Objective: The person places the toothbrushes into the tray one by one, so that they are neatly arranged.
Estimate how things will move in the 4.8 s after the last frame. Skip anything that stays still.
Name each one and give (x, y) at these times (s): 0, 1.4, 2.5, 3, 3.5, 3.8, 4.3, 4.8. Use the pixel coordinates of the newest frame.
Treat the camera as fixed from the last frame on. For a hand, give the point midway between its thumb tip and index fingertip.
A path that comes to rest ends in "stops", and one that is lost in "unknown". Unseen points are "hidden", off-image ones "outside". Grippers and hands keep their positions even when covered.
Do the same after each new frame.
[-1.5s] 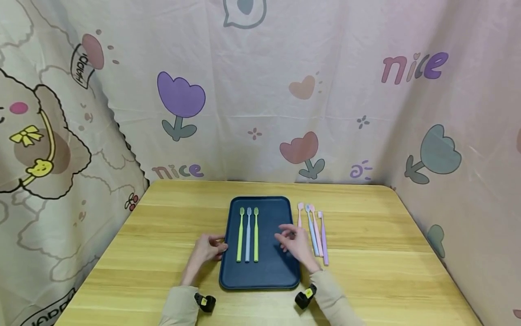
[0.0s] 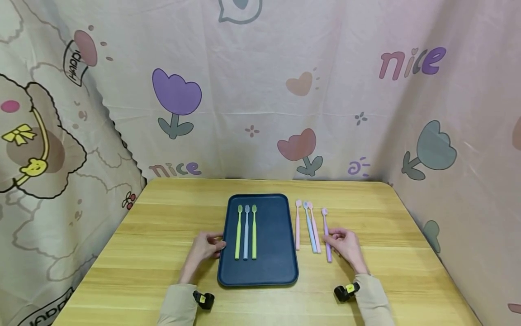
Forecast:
purple toothbrush: (326, 235) (326, 230) (294, 229) (282, 228) (271, 229) (270, 228) (267, 230) (265, 231)
right hand: (322, 238) (322, 234) (288, 236) (275, 235) (265, 234) (263, 235) (261, 235) (259, 237)

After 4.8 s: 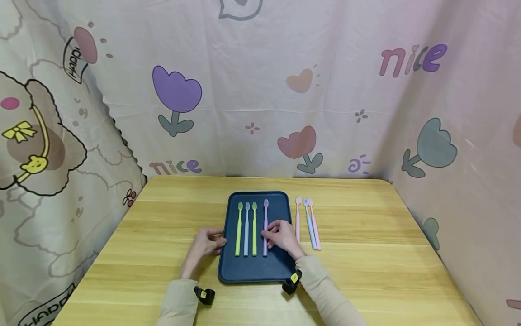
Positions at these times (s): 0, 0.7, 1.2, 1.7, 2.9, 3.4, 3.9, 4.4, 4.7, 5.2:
right hand: (259, 234) (259, 233) (258, 235) (257, 235) (256, 234) (270, 228) (312, 225) (313, 227) stops

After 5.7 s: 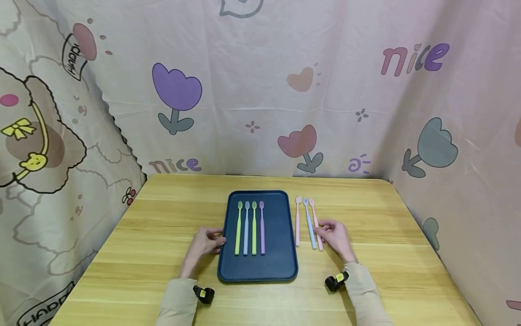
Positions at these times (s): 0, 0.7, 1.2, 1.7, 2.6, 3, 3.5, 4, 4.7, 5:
pink toothbrush: (317, 224) (317, 224) (317, 224) (318, 223) (313, 220) (302, 223) (289, 225) (280, 226) (273, 227) (272, 227)
right hand: (312, 229) (312, 229) (313, 230) (315, 230) (308, 228) (296, 229) (283, 233) (274, 233) (267, 234) (266, 234)

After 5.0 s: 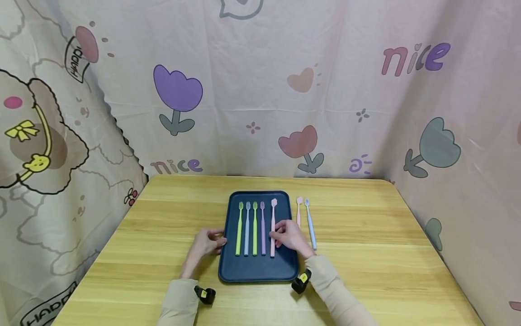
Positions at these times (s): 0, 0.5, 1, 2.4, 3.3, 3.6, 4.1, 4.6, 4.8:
right hand: (266, 235) (265, 234) (264, 233) (264, 236) (307, 228) (307, 230) stops

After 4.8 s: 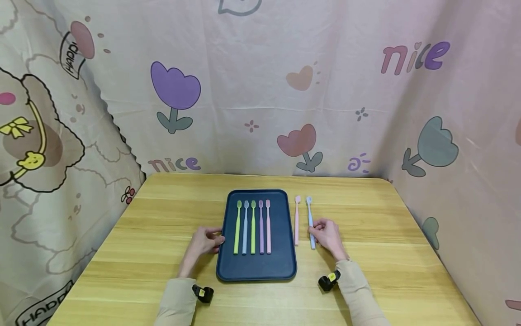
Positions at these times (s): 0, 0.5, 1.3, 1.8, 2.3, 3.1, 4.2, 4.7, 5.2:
light blue toothbrush: (311, 222) (312, 221) (309, 220) (298, 219) (290, 223) (280, 224) (276, 226) stops
right hand: (307, 230) (308, 230) (303, 228) (291, 228) (283, 230) (274, 232) (272, 234) (271, 235) (278, 228)

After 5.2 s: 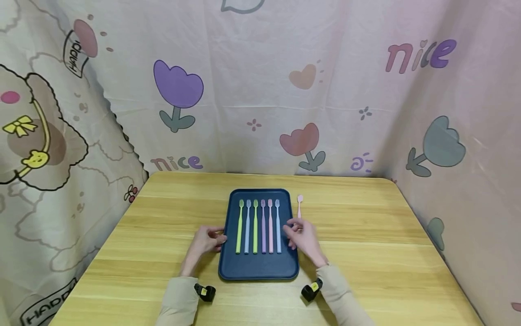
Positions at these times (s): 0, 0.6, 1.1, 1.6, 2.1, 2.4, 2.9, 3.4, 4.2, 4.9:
pink toothbrush: (299, 216) (299, 216) (299, 220) (300, 220) (304, 224) (305, 229) (305, 230) (306, 231) (307, 229) (307, 222)
right hand: (281, 228) (299, 223) (298, 224) (298, 225) (301, 230) (301, 234) (300, 235) (302, 237) (303, 236) (301, 229)

